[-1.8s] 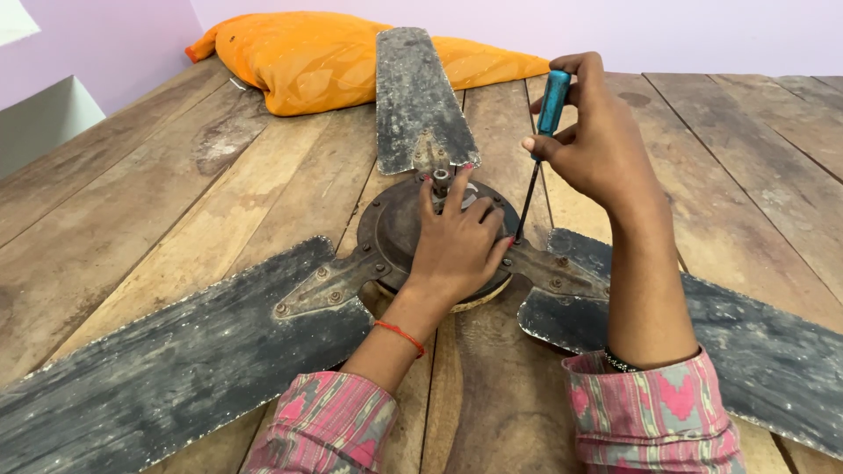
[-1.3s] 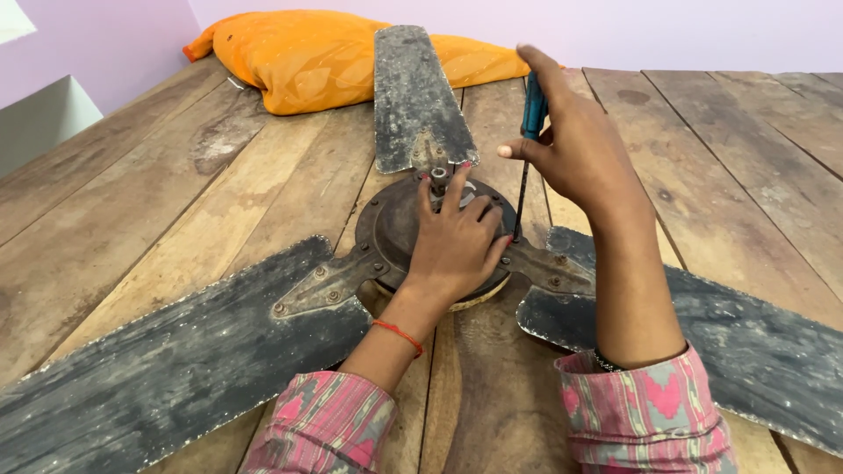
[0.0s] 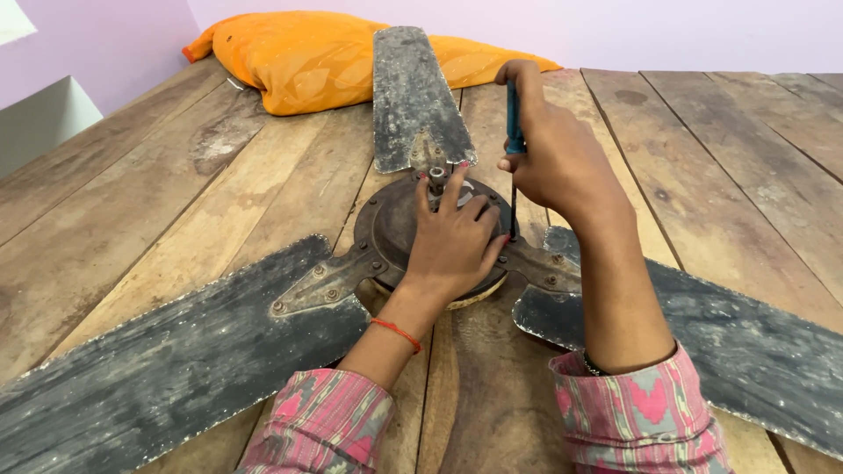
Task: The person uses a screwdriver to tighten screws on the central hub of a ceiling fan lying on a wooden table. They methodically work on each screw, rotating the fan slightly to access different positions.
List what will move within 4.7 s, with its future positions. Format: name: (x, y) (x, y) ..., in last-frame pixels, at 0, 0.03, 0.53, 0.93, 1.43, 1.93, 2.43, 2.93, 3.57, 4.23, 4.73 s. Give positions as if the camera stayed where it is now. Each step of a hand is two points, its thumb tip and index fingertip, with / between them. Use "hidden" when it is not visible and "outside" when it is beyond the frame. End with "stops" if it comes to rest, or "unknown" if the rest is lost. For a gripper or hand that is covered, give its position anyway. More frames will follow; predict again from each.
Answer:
blue-handled screwdriver: (515, 150) (515, 150) (545, 147) (533, 153) (535, 154) (539, 154) (530, 148) (536, 157) (526, 168) stops
left hand: (503, 238)/(489, 218) (503, 238)/(489, 218) (503, 238)/(488, 219) (504, 239)/(489, 221) (504, 239)/(490, 221) (503, 239)/(489, 222) (503, 239)/(489, 220) (501, 247)/(489, 214) (504, 285)/(496, 224) (489, 304)/(487, 233) (494, 301)/(491, 233)
right hand: (509, 162)/(508, 83) (509, 162)/(511, 84) (516, 161)/(587, 61) (524, 138)/(534, 69) (537, 151)/(540, 70) (543, 149)/(555, 73) (517, 146)/(546, 70) (538, 141)/(550, 70) (528, 156)/(544, 78) (532, 151)/(541, 79) (522, 168)/(540, 53)

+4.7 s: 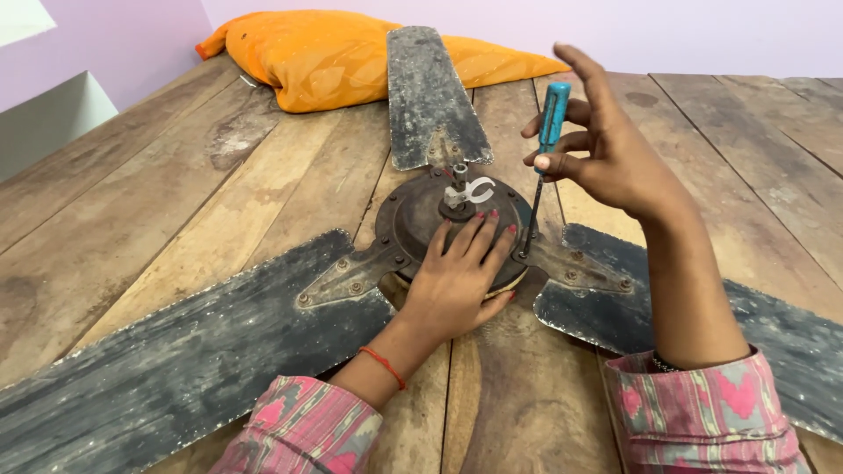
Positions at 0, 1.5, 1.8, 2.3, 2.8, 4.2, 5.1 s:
blue-handled screwdriver: (543, 166) (538, 167) (538, 166) (540, 164) (524, 166) (474, 196) (468, 196)
left hand: (508, 293)/(506, 228) (507, 295)/(506, 229) (506, 295)/(507, 229) (506, 295)/(504, 230) (508, 284)/(496, 215) (476, 219)/(459, 214) (479, 205)/(459, 195)
right hand: (539, 164)/(559, 55) (540, 181)/(535, 78) (532, 175)/(544, 82) (526, 174)/(550, 77) (528, 144)/(531, 80) (472, 181)/(464, 109) (460, 184)/(472, 116)

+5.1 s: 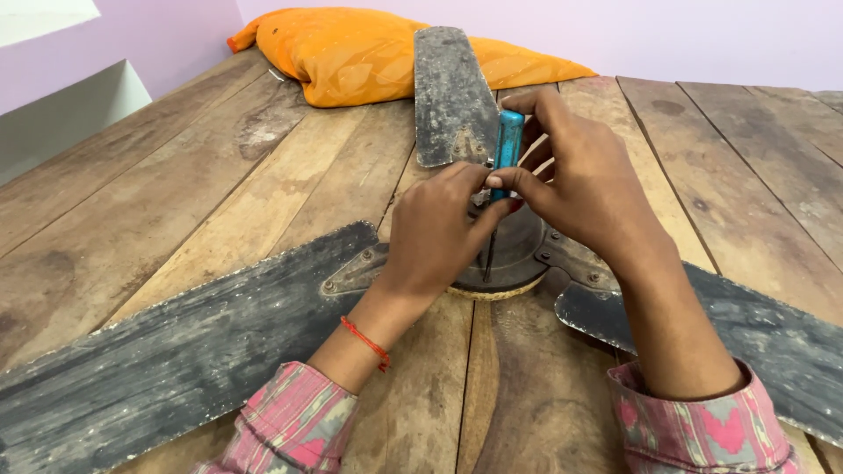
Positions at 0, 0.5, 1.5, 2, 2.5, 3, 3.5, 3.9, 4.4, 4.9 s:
right hand: (493, 178)/(508, 112) (503, 154)/(504, 106) (493, 159)/(523, 120) (491, 158)/(488, 110) (495, 164)/(487, 119) (493, 163)/(487, 119) (492, 163)/(486, 119) (491, 165)/(486, 120) (495, 172)/(483, 111) (482, 176)/(500, 98)

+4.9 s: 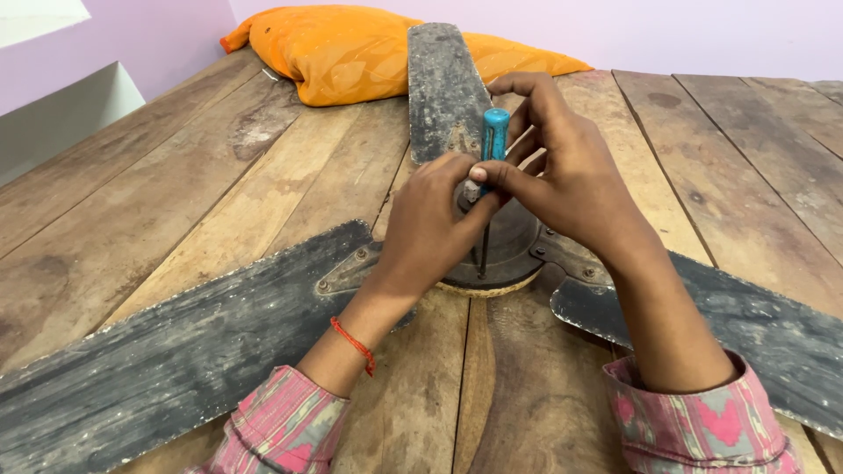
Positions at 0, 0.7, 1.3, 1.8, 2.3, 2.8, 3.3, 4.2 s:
blue-handled screwdriver: (489, 187) (492, 185) (492, 184) (492, 184) (494, 190) (493, 189) (444, 170) (438, 176)
left hand: (505, 192)/(488, 183) (505, 190)/(491, 176) (502, 188)/(500, 179) (507, 192)/(494, 170) (499, 194)/(493, 175) (499, 197)/(484, 174) (460, 180)/(441, 144) (456, 176)/(429, 157)
right hand: (475, 173)/(492, 94) (487, 170)/(484, 108) (488, 164)/(474, 108) (483, 163)/(492, 108) (486, 168)/(471, 111) (481, 180)/(475, 114) (448, 158)/(441, 95) (435, 171)/(431, 106)

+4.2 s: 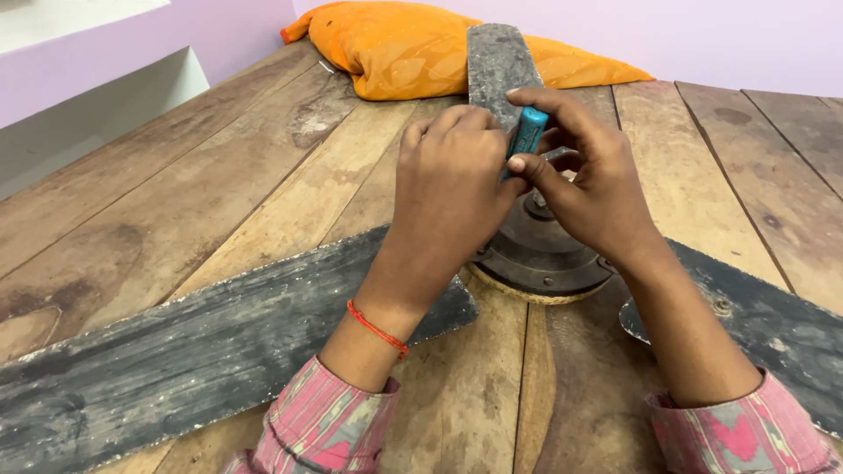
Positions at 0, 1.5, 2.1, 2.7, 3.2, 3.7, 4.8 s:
blue-handled screwdriver: (510, 171) (497, 95) (509, 130) (499, 162) hidden hidden hidden
left hand: (528, 173)/(502, 151) (489, 138)/(471, 92) (513, 162)/(492, 97) (514, 191)/(494, 74) (494, 163)/(492, 73) (498, 147)/(502, 81) (491, 142)/(501, 85)
right hand: (507, 167)/(511, 99) (501, 131)/(484, 75) (503, 143)/(504, 84) (492, 145)/(513, 90) (501, 145)/(501, 93) (493, 143)/(492, 99) (488, 143)/(491, 95)

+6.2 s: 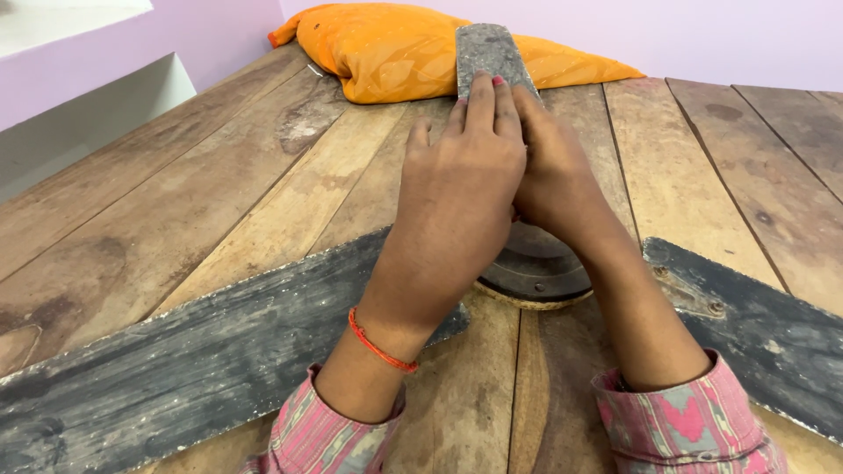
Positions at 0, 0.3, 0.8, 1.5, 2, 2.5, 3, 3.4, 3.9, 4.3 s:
blue-handled screwdriver: hidden hidden hidden (493, 117) (495, 124) (494, 115) (481, 101) (482, 99) (505, 98) (482, 99)
left hand: (493, 166)/(499, 81) (487, 174)/(502, 77) (488, 170)/(510, 80) (476, 159)/(509, 76) (489, 193)/(515, 87) (524, 222)/(505, 88) (521, 211)/(493, 84) (526, 217)/(496, 77) (521, 220)/(488, 77) (519, 219)/(493, 75)
right hand: (481, 144)/(486, 89) (486, 142)/(501, 101) (495, 157)/(477, 131) (492, 128)/(497, 115) (491, 155)/(489, 112) (495, 137)/(483, 129) (479, 159)/(471, 119) (482, 159)/(464, 125) (477, 155)/(484, 127) (479, 145)/(484, 115)

